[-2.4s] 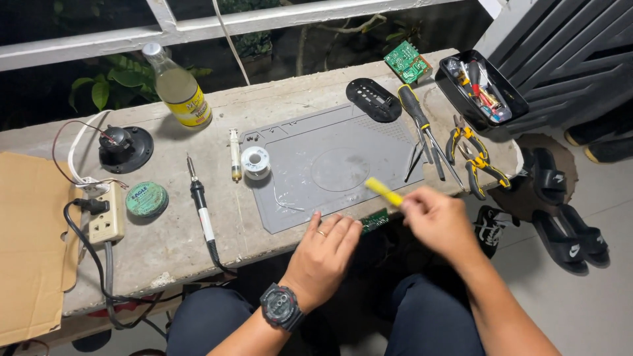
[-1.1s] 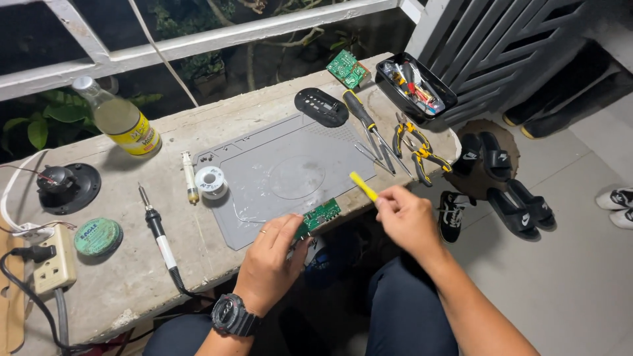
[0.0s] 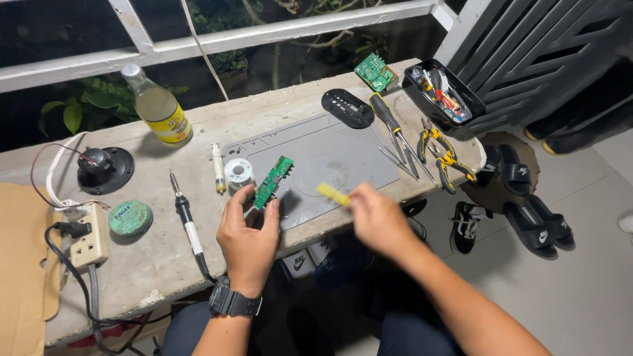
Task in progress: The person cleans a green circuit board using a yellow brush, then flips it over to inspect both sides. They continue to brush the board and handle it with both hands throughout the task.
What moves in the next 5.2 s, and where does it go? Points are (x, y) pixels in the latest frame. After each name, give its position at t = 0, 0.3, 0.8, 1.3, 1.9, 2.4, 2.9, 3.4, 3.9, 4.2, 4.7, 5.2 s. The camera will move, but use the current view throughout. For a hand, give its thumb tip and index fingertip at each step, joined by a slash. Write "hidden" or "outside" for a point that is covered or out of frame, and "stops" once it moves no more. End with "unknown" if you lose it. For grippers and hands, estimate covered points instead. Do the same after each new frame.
narrow green circuit board: (273, 182) (268, 180) (270, 180) (278, 183) (304, 184) (302, 189) (302, 189) (302, 189) (303, 183) (299, 183) (302, 188) (308, 208)
yellow brush: (338, 197) (316, 174) (306, 216) (330, 247) (374, 168) stops
left hand: (275, 201)/(250, 188) (270, 200)/(244, 188) (272, 200)/(247, 188) (278, 205)/(259, 188) (302, 204)/(292, 178) (386, 279)/(365, 219) (391, 306)/(396, 281) outside/(433, 328) outside/(514, 291) (303, 204)/(304, 185) (291, 205)/(282, 180) (300, 212)/(297, 182)
right hand: (355, 204)/(350, 201) (329, 182)/(325, 179) (324, 212)/(319, 212) (348, 243)/(341, 244) (368, 200)/(361, 196) (390, 231)/(353, 201) (421, 190)/(390, 156) (367, 205)/(350, 197) (327, 182)/(311, 165) (320, 186)/(309, 172) (324, 196)/(320, 186) (321, 199)/(312, 185)

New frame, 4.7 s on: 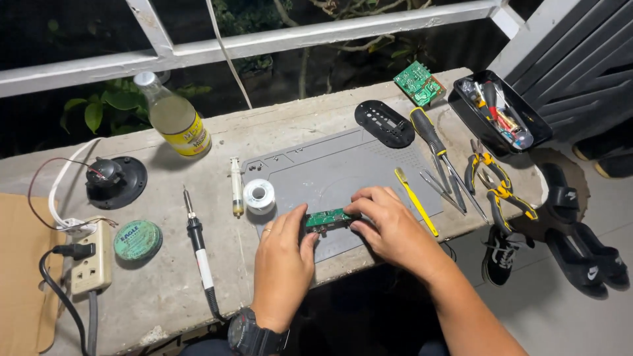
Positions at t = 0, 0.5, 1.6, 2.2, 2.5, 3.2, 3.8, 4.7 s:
narrow green circuit board: (329, 219) (338, 250) (345, 249) (342, 249) (341, 248) (343, 246) (359, 296) (371, 272)
left hand: (314, 236)/(307, 206) (326, 249)/(325, 214) (332, 260)/(324, 227) (334, 260)/(326, 228) (334, 258)/(326, 226) (328, 254)/(319, 228) (340, 314)/(331, 258) (347, 294)/(334, 265)
right hand: (353, 226)/(349, 213) (352, 236)/(343, 219) (363, 256)/(351, 227) (363, 246)/(353, 226) (366, 235)/(353, 221) (373, 231)/(358, 225) (401, 286)/(391, 274) (414, 269)/(389, 265)

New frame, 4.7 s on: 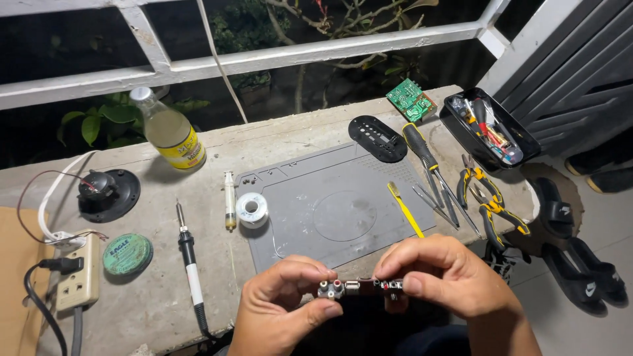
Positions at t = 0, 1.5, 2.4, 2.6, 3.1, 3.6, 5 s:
narrow green circuit board: (362, 288) (347, 264) (348, 263) (337, 259) (343, 259) (306, 270) (374, 342)
left hand: (338, 310)/(326, 281) (339, 289)/(326, 252) (338, 284)/(329, 254) (334, 279)/(324, 250) (333, 276)/(323, 249) (277, 236)/(308, 229) (374, 315)/(385, 318)
right hand: (405, 284)/(381, 281) (382, 271)/(369, 240) (375, 220)/(356, 244) (362, 240)/(351, 245) (367, 223)/(354, 243) (323, 269)/(309, 258) (375, 274)/(372, 265)

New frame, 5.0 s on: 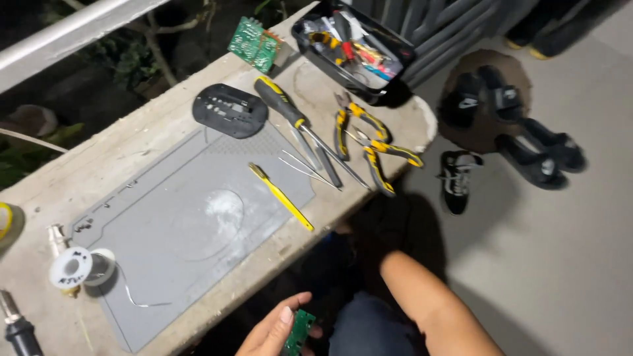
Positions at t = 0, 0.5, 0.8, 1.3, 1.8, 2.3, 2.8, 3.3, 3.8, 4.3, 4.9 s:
narrow green circuit board: (298, 334) (296, 320) (266, 340) outside outside outside outside outside outside outside outside
orange-brown cloth: hidden hidden (330, 230) outside outside outside outside hidden hidden hidden outside
left hand: (287, 309)/(310, 296) (284, 305)/(302, 292) (265, 303)/(281, 281) outside/(242, 313) outside/(233, 346) outside outside/(226, 342) outside/(214, 353) outside/(224, 334) outside/(217, 336) outside/(205, 327)
right hand: (322, 225)/(316, 217) (333, 204)/(333, 205) (329, 211)/(330, 199) (302, 350)/(296, 347) outside outside outside outside outside outside outside

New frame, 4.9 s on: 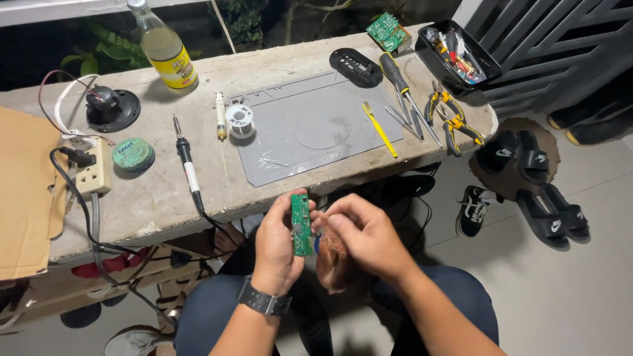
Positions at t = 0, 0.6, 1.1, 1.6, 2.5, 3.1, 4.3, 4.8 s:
narrow green circuit board: (301, 224) (301, 223) (295, 223) (296, 223) (297, 222) (294, 222) (292, 227) (286, 224)
orange-brown cloth: (333, 259) (330, 275) (328, 289) (324, 282) (317, 270) (317, 277) (318, 279) (332, 278)
left hand: (287, 198)/(304, 191) (283, 197)/(300, 192) (280, 198)/(294, 192) (280, 198)/(294, 194) (281, 198)/(293, 194) (277, 202)/(290, 197) (273, 200)/(291, 188) (267, 200)/(287, 190)
right hand: (331, 218)/(322, 213) (317, 240)/(310, 241) (313, 251)/(309, 251) (310, 263)/(305, 265) (314, 244)/(309, 244) (304, 247)/(300, 243) (321, 249)/(306, 245) (299, 256)/(299, 255)

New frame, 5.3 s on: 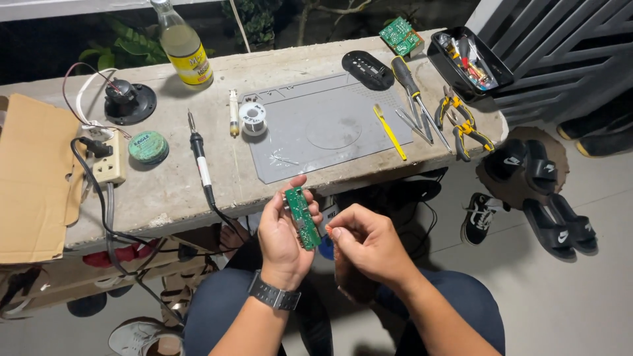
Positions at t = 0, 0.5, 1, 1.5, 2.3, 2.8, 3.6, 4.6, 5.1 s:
narrow green circuit board: (302, 218) (303, 220) (298, 218) (308, 223) (312, 227) (323, 233) (327, 240) stops
orange-brown cloth: (352, 275) (328, 276) (338, 277) hidden hidden hidden hidden (366, 263) (359, 225)
left hand: (279, 192)/(303, 176) (283, 195)/(308, 182) (274, 195)/(296, 183) (288, 194)/(314, 185) (294, 198)/(319, 190) (310, 199)/(334, 194) (303, 194)/(347, 211) (301, 190)/(347, 206) (317, 198)/(348, 200)
right hand: (337, 232)/(328, 227) (328, 244)/(325, 244) (335, 240)/(331, 241) (325, 245)/(319, 243) (329, 240)/(327, 240) (332, 230)/(327, 227) (334, 230)/(331, 231) (364, 217)/(360, 213) (365, 204)/(354, 198)

